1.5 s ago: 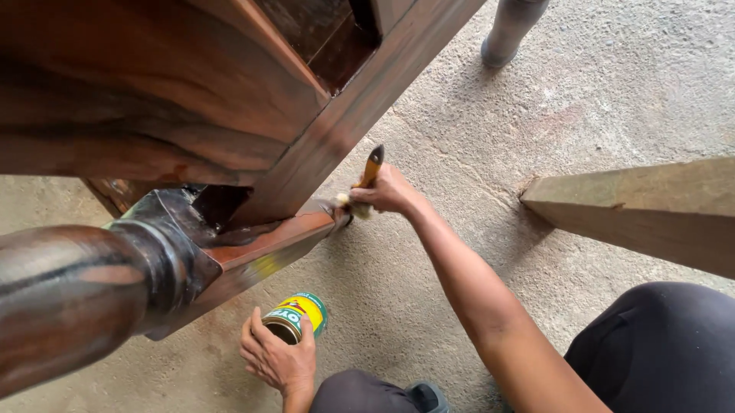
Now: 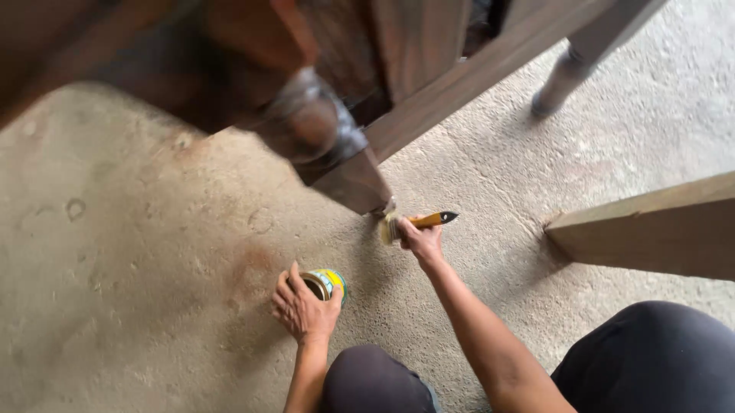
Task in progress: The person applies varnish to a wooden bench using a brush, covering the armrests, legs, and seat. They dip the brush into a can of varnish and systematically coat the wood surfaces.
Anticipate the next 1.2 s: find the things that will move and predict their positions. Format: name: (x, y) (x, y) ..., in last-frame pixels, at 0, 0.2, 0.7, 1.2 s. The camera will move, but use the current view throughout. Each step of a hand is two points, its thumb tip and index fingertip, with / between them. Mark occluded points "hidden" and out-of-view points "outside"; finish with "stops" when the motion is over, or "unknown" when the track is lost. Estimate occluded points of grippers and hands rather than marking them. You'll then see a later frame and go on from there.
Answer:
paintbrush with orange and black handle: (418, 223) (417, 239) (353, 228) (447, 264)
green and yellow varnish can: (323, 286) (327, 299) (319, 310) (332, 297)
left hand: (338, 287)/(293, 263) (344, 313)/(300, 272) (343, 319)/(299, 286) (349, 313)/(311, 268)
right hand: (398, 217)/(401, 221) (398, 241)/(401, 241) (357, 218)/(361, 217) (454, 267)/(450, 266)

